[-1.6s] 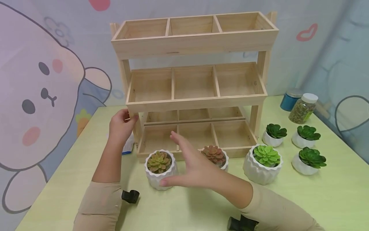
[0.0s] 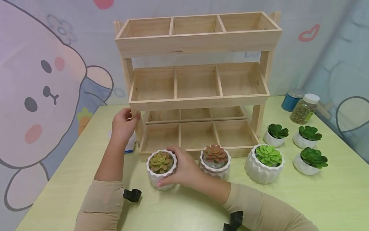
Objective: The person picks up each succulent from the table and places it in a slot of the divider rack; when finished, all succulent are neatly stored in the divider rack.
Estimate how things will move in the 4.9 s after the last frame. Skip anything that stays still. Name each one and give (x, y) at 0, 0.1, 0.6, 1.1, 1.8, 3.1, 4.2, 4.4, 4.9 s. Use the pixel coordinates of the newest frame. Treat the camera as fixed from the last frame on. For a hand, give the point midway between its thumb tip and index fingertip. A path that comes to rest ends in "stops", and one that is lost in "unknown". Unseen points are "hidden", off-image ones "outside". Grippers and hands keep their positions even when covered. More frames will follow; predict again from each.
olive-green succulent in white ribbed pot: (162, 169) (162, 169) (162, 169) (157, 159) (151, 131) (157, 134) stops
right hand: (161, 163) (161, 163) (161, 162) (157, 153) (151, 127) (157, 129) (167, 132) (183, 139) (208, 146)

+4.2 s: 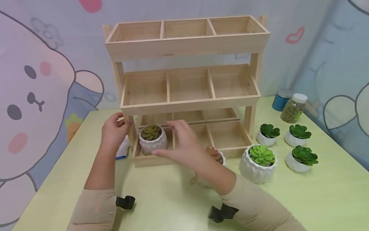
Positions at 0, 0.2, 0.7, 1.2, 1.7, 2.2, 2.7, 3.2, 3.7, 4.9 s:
reddish succulent in white pot: (212, 165) (212, 165) (212, 165) (209, 167) (209, 167) (210, 167) (209, 165) (199, 153) (190, 136) (191, 135)
right hand: (160, 136) (177, 143) (203, 149) (206, 159) (206, 161) (205, 161) (204, 158) (196, 148) (187, 132) (188, 132)

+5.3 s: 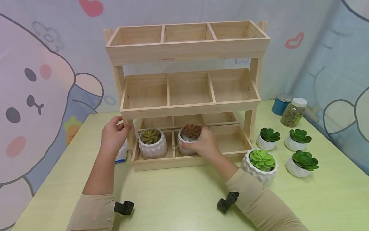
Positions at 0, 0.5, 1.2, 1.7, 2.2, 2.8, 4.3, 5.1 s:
bright green succulent in white ribbed pot: (261, 167) (261, 167) (261, 167) (261, 167) (261, 167) (259, 169) (256, 160) (229, 135)
right hand: (188, 135) (188, 136) (192, 134) (212, 142) (242, 148) (255, 157) (249, 151) (225, 128)

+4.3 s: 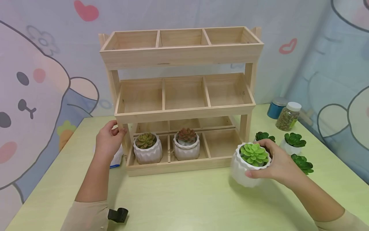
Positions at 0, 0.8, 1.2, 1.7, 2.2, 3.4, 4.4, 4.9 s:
bright green succulent in white ribbed pot: (251, 164) (225, 139) (225, 135) (223, 138) stops
right hand: (244, 155) (221, 132) (221, 130) (219, 132) (219, 134) (221, 134) (290, 142) (295, 160)

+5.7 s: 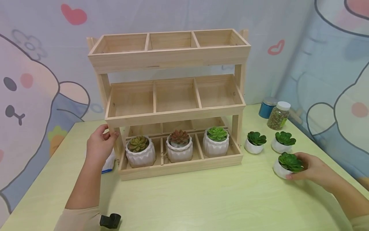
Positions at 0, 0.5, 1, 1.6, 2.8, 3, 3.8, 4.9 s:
dark green succulent in small white pot: (288, 166) (284, 159) (256, 162) (211, 173) (139, 141) (132, 130) (122, 96) hidden
right hand: (279, 163) (275, 159) (249, 160) (208, 170) (143, 143) (137, 132) (127, 100) unknown

